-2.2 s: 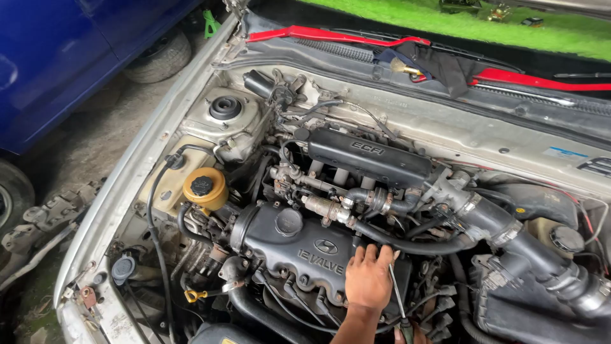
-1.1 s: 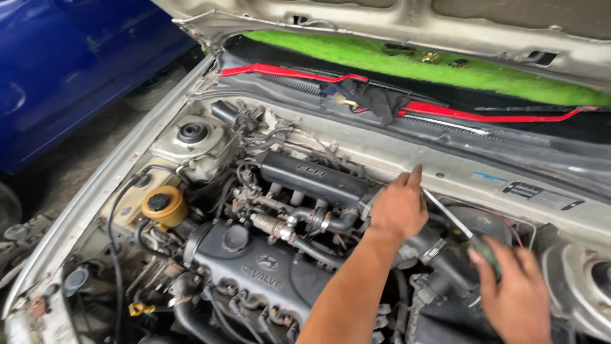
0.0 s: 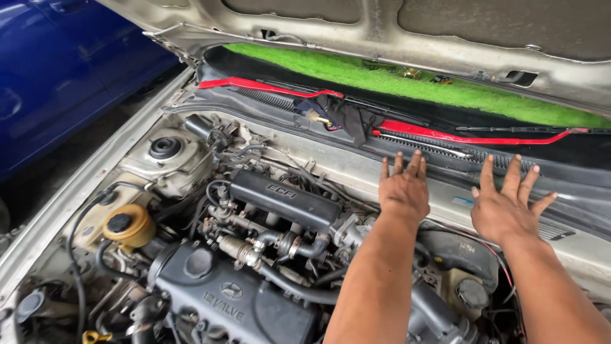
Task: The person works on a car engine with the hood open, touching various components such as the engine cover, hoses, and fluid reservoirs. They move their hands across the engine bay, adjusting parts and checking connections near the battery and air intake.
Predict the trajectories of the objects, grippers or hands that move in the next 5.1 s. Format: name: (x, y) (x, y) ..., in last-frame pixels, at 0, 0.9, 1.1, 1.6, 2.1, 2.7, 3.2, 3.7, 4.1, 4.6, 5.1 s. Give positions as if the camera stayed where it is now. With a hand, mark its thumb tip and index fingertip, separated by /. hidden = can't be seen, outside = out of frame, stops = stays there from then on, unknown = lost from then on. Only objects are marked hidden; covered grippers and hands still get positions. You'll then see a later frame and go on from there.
left hand: (418, 189)/(425, 158) outside outside outside outside outside outside outside outside (107, 131)/(122, 116) (137, 128)/(147, 110)

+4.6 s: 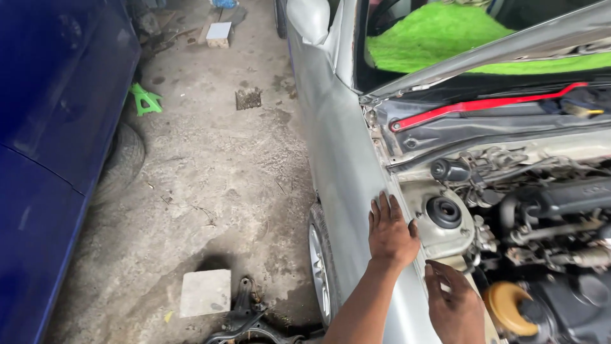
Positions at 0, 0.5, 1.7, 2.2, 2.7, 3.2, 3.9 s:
left hand: (413, 223)/(389, 197) (424, 200)/(406, 175) (466, 200)/(448, 184) (466, 199)/(448, 183) (466, 199)/(444, 183) (467, 199)/(445, 183) (463, 202)/(439, 186)
right hand: (429, 273)/(430, 266) (418, 240)/(421, 236) (489, 173)/(488, 181) (478, 178)/(479, 186) (462, 192)/(459, 196) (454, 195)/(452, 196) (465, 206)/(466, 216)

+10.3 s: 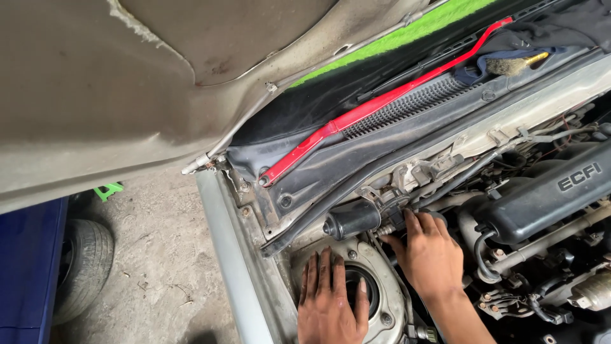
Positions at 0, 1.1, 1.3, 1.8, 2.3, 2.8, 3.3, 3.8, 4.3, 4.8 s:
left hand: (363, 283)/(339, 253) (363, 280)/(340, 253) (363, 281)/(340, 254) (364, 281)/(340, 252) (365, 282)/(340, 252) (366, 282)/(340, 253) (363, 280)/(338, 252) (361, 284)/(338, 256) (362, 301)/(340, 271) outside
right hand: (384, 238)/(409, 209) (424, 191)/(428, 203) (419, 186)/(423, 194) (431, 207)/(431, 205) (427, 232)/(420, 213) (398, 249)/(407, 224) (467, 315)/(469, 294) (459, 333)/(457, 321) outside outside

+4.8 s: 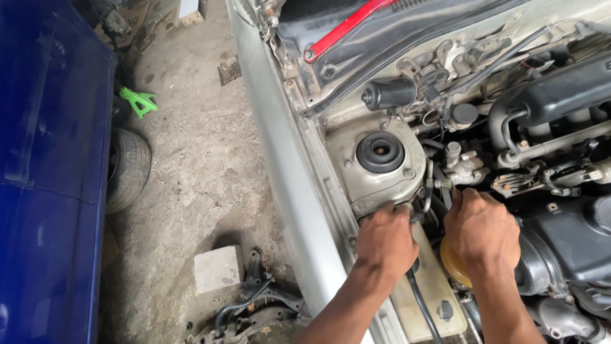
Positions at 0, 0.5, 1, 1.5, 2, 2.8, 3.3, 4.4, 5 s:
left hand: (412, 245)/(405, 215) (425, 269)/(403, 251) (394, 322)/(388, 324) (384, 331)/(379, 334) (387, 335)/(381, 332) outside outside outside outside
right hand: (457, 198)/(467, 218) (463, 194)/(469, 213) (413, 297)/(418, 295) (419, 326)/(427, 312) outside (474, 333)/(482, 329) outside outside outside/(496, 343)

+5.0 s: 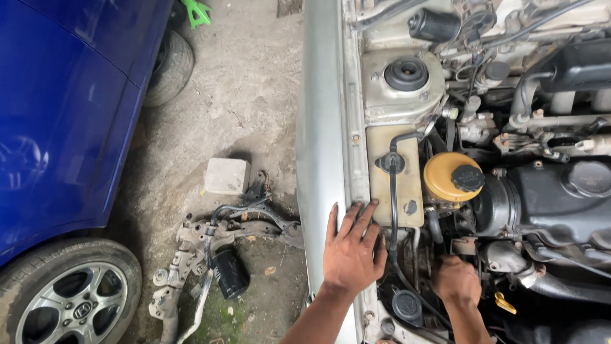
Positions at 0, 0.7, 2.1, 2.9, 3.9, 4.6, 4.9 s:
left hand: (384, 242)/(378, 231) (383, 243)/(378, 229) (417, 247)/(414, 233) (455, 234)/(453, 243) (452, 237)/(442, 247) (448, 242)/(439, 248) (457, 238)/(447, 249)
right hand: (439, 266)/(440, 264) (462, 261)/(456, 283) (567, 286)/(567, 284) (603, 290)/(607, 299) (603, 296)/(608, 298) outside outside/(606, 295)

